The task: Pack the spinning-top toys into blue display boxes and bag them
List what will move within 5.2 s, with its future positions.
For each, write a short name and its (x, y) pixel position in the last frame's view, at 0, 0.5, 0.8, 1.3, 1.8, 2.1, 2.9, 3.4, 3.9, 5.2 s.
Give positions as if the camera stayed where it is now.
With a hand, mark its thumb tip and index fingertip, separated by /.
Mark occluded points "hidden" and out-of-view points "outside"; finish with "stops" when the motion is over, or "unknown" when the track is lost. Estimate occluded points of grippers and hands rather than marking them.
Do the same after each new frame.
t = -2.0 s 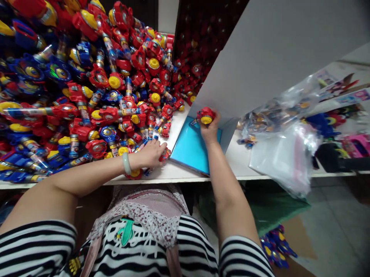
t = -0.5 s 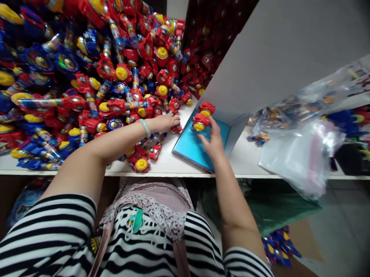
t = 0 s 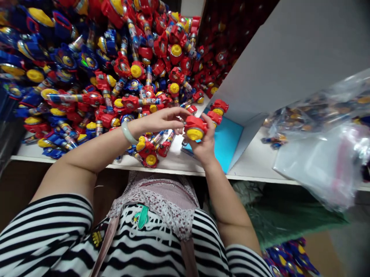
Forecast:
red spinning-top toy: (195, 129) (210, 138) (214, 133) (214, 132) (209, 134) stops
red spinning-top toy: hidden (166, 146) (173, 131) (170, 122) (173, 125) (178, 124) (211, 149) (212, 151) (208, 153) (204, 151)
blue spinning-top toy: hidden hidden hidden hidden hidden hidden hidden (129, 136) (138, 119) (291, 120)
left hand: (183, 125)/(187, 118) (166, 147)/(172, 148) (170, 130)/(171, 128) (168, 119)/(168, 119) (169, 121)/(170, 121) (175, 117)/(176, 122) (142, 126)/(144, 125) (128, 139)/(134, 139) (129, 126)/(124, 118) (140, 85)/(142, 75)
right hand: (187, 134)/(206, 113) (202, 140)/(215, 131) (205, 137)/(221, 128) (204, 136)/(222, 125) (202, 139)/(209, 129) (202, 142)/(214, 127) (199, 152)/(219, 144) (198, 153)/(221, 145) (197, 155)/(216, 146) (254, 125)/(305, 113)

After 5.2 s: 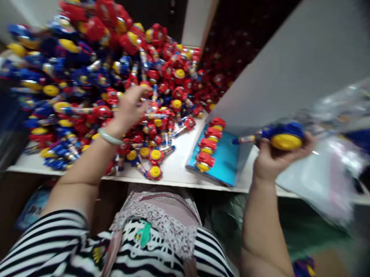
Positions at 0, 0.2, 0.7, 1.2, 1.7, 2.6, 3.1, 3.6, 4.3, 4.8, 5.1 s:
blue spinning-top toy: (283, 137) (248, 133) (236, 129) (232, 129) stops
blue spinning-top toy: hidden hidden hidden (146, 78) (230, 105) (252, 137) (250, 139) (240, 139) (247, 135) stops
blue spinning-top toy: hidden hidden hidden hidden hidden hidden hidden hidden (217, 96) (239, 146) (236, 144)
left hand: (151, 102)/(152, 94) (138, 104)/(144, 99) (141, 102)/(148, 100) (144, 84)/(145, 70) (216, 104)/(221, 83) (170, 101)/(170, 102) (167, 102)/(166, 103) (165, 96)/(168, 97) (201, 93)/(202, 85) (160, 107)/(168, 108) (163, 105)/(171, 99)
right hand: (252, 141)/(294, 132) (240, 136)/(255, 126) (232, 136)/(239, 122) (228, 131)/(233, 121) (214, 120)/(234, 82) (245, 141)/(256, 128) (247, 144)/(250, 128) (240, 144)/(240, 130) (203, 106)/(227, 75) (232, 148)/(246, 140) (230, 148)/(239, 137)

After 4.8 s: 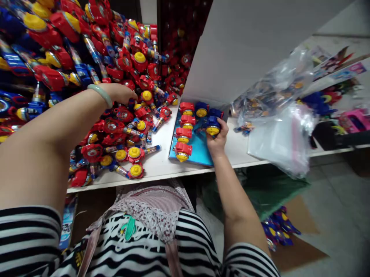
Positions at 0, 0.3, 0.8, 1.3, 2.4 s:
blue spinning-top toy: (133, 101) (138, 97) (153, 82) (178, 100) (234, 130)
left hand: (126, 99)/(136, 99) (130, 97)/(137, 89) (148, 86)/(152, 72) (175, 97)/(177, 88) (204, 105)/(207, 100)
right hand: (205, 130)/(216, 119) (204, 130)/(211, 117) (206, 129)/(212, 115) (208, 130)/(212, 117) (215, 135)/(244, 107)

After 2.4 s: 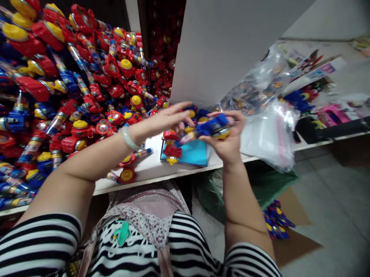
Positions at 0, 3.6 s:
blue spinning-top toy: (215, 127) (204, 127)
right hand: (199, 133)/(223, 105) (185, 152)/(192, 131)

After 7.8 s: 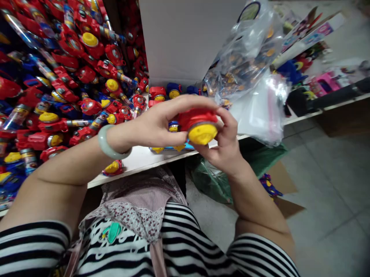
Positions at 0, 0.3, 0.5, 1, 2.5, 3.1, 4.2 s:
blue display box: (175, 115) (175, 115) (175, 115) (175, 115) (181, 111) (179, 112) (177, 104)
red spinning-top toy: (156, 148) (156, 148) (156, 148) (156, 148) (156, 148) (156, 148) (155, 132)
blue spinning-top toy: (179, 145) (179, 145) (179, 145) (179, 145) (179, 145) (179, 145) (175, 134)
red spinning-top toy: (199, 127) (217, 134) (214, 136) (197, 138) (196, 140) (196, 140) (195, 136)
left hand: (197, 128)/(210, 99) (164, 144)/(170, 131) (159, 142)/(162, 133) (158, 145)/(161, 132) (157, 104)/(153, 80) (154, 126)/(156, 94) (148, 126)/(151, 110)
right hand: (194, 147)/(213, 104) (204, 145)/(228, 121) (197, 142)/(220, 126) (190, 147)/(199, 132) (204, 111)/(207, 85) (202, 125)/(202, 99) (197, 126)/(196, 113)

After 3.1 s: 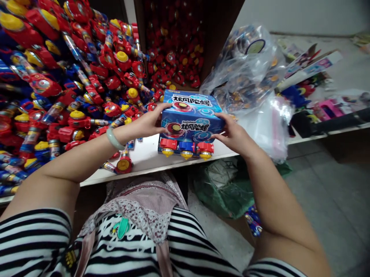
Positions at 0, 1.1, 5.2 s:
blue display box: (190, 122) (187, 115) (175, 125)
red spinning-top toy: (168, 145) (167, 138) (197, 101)
blue spinning-top toy: (186, 148) (184, 141) (182, 97)
red spinning-top toy: (205, 149) (203, 145) (166, 94)
left hand: (168, 132)/(173, 105) (160, 132)/(164, 118) (190, 175)/(193, 164)
right hand: (211, 135)/(212, 113) (205, 136)/(204, 124) (197, 115)/(196, 111)

